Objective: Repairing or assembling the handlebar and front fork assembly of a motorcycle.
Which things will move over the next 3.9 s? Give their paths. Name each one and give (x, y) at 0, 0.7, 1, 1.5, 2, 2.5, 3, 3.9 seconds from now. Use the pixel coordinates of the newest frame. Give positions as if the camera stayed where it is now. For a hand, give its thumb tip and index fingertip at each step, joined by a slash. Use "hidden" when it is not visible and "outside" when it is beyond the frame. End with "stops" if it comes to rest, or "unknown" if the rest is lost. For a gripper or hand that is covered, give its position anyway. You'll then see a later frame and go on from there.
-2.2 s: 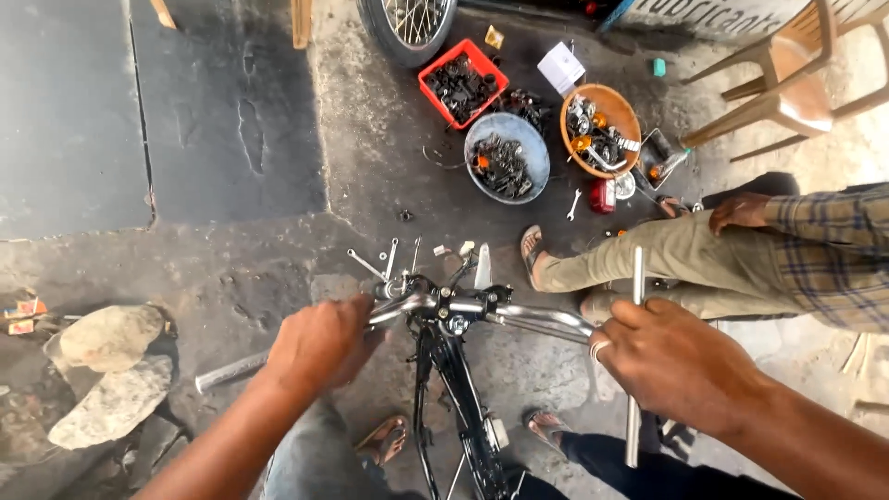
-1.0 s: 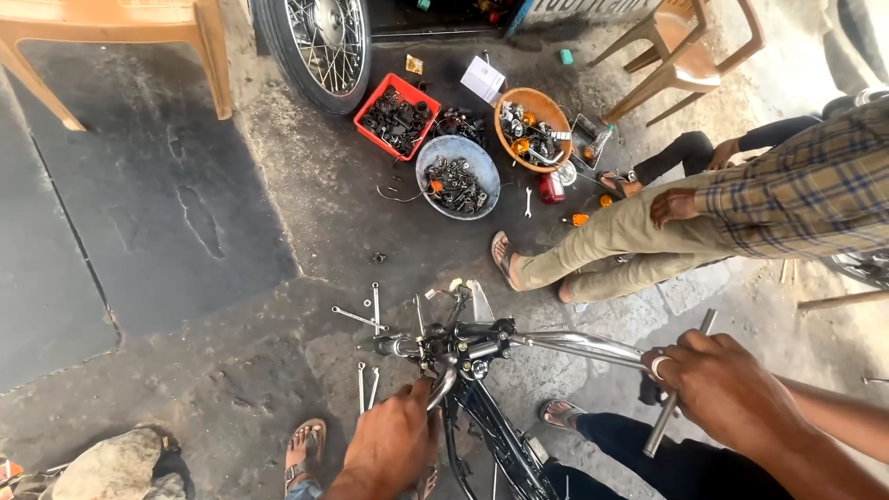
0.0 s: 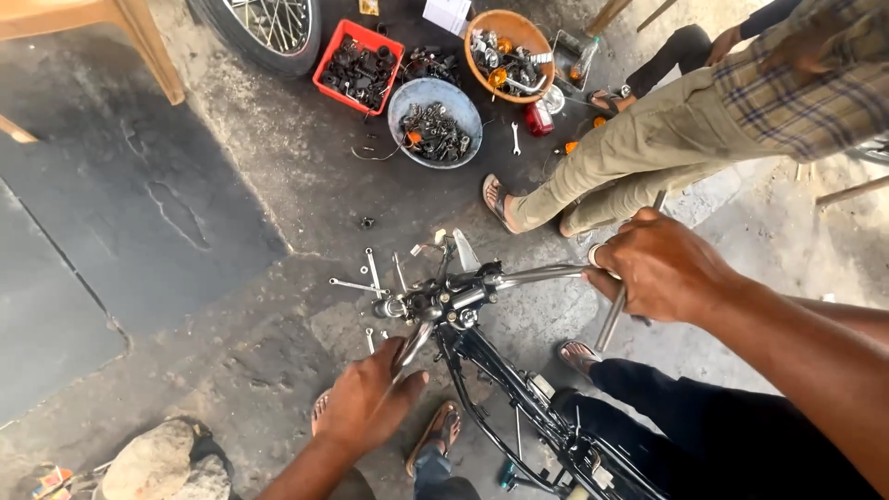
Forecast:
metal T-handle socket wrench: (590, 272) (589, 263) (595, 285) (595, 264) (596, 268) (610, 264) (627, 300) (601, 296)
left hand: (420, 378)/(401, 347) (429, 368)/(408, 322) (428, 371)/(405, 327) (428, 372)/(406, 351) (421, 366)/(409, 370) (425, 359)/(409, 354) (424, 361)/(411, 360) (425, 366)/(415, 368)
right hand: (595, 279)/(624, 284) (602, 262)/(608, 254) (637, 302)/(615, 294) (614, 274)/(618, 266) (607, 282)/(628, 277) (654, 268)/(641, 266) (668, 316)/(654, 305) (602, 310)/(637, 313)

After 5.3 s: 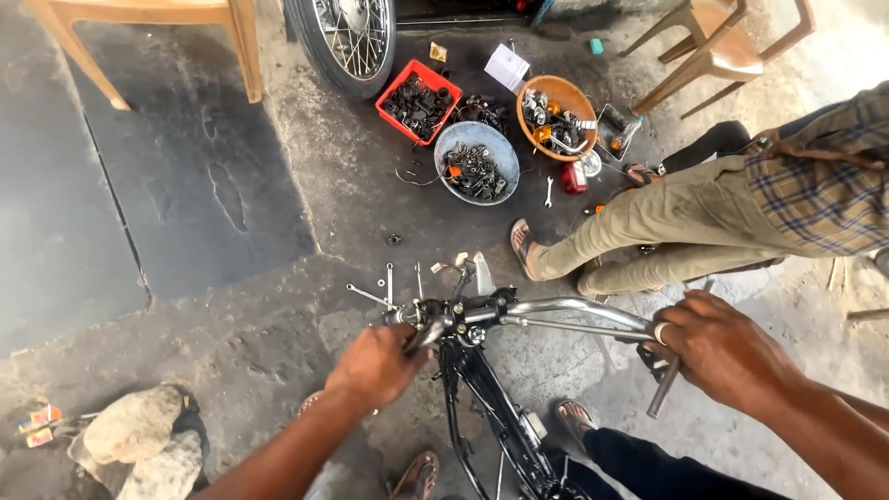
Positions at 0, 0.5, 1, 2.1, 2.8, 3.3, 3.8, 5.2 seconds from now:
metal T-handle socket wrench: (642, 336) (607, 301) (596, 299) (550, 311) (537, 294) (572, 301) (566, 328) (532, 321)
left hand: (427, 353)/(414, 347) (432, 348)/(415, 332) (424, 345)/(411, 329) (425, 350)/(410, 337) (421, 360)/(420, 345) (415, 340)/(411, 319) (411, 325)/(401, 311) (413, 330)/(409, 306)
right hand: (684, 359)/(671, 341) (634, 297)/(642, 298) (650, 311)/(641, 302) (569, 316)/(559, 302) (547, 308)/(567, 311) (593, 312)/(596, 313) (590, 342)/(586, 340) (568, 341)/(567, 343)

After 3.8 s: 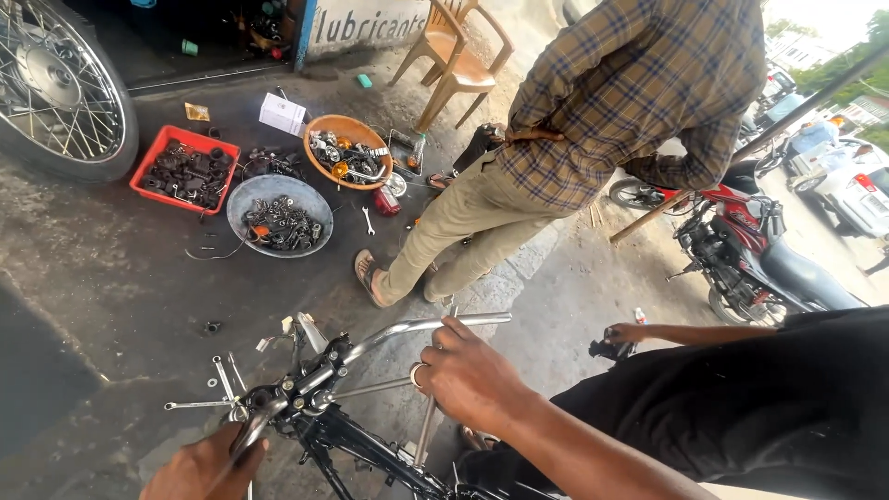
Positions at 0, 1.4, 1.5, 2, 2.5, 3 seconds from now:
metal T-handle socket wrench: (410, 382) (378, 389) (377, 387) (382, 408) (374, 405) (371, 391)
left hand: (261, 445)/(245, 433) (258, 456)/(249, 427) (253, 460)/(239, 448) (269, 457)/(251, 467) (270, 440)/(252, 435) (281, 430)/(256, 406)
right hand: (435, 385)/(431, 384) (417, 393)/(416, 395) (403, 387)/(392, 381) (368, 387)/(391, 374) (371, 385)/(392, 375) (368, 380)/(380, 366)

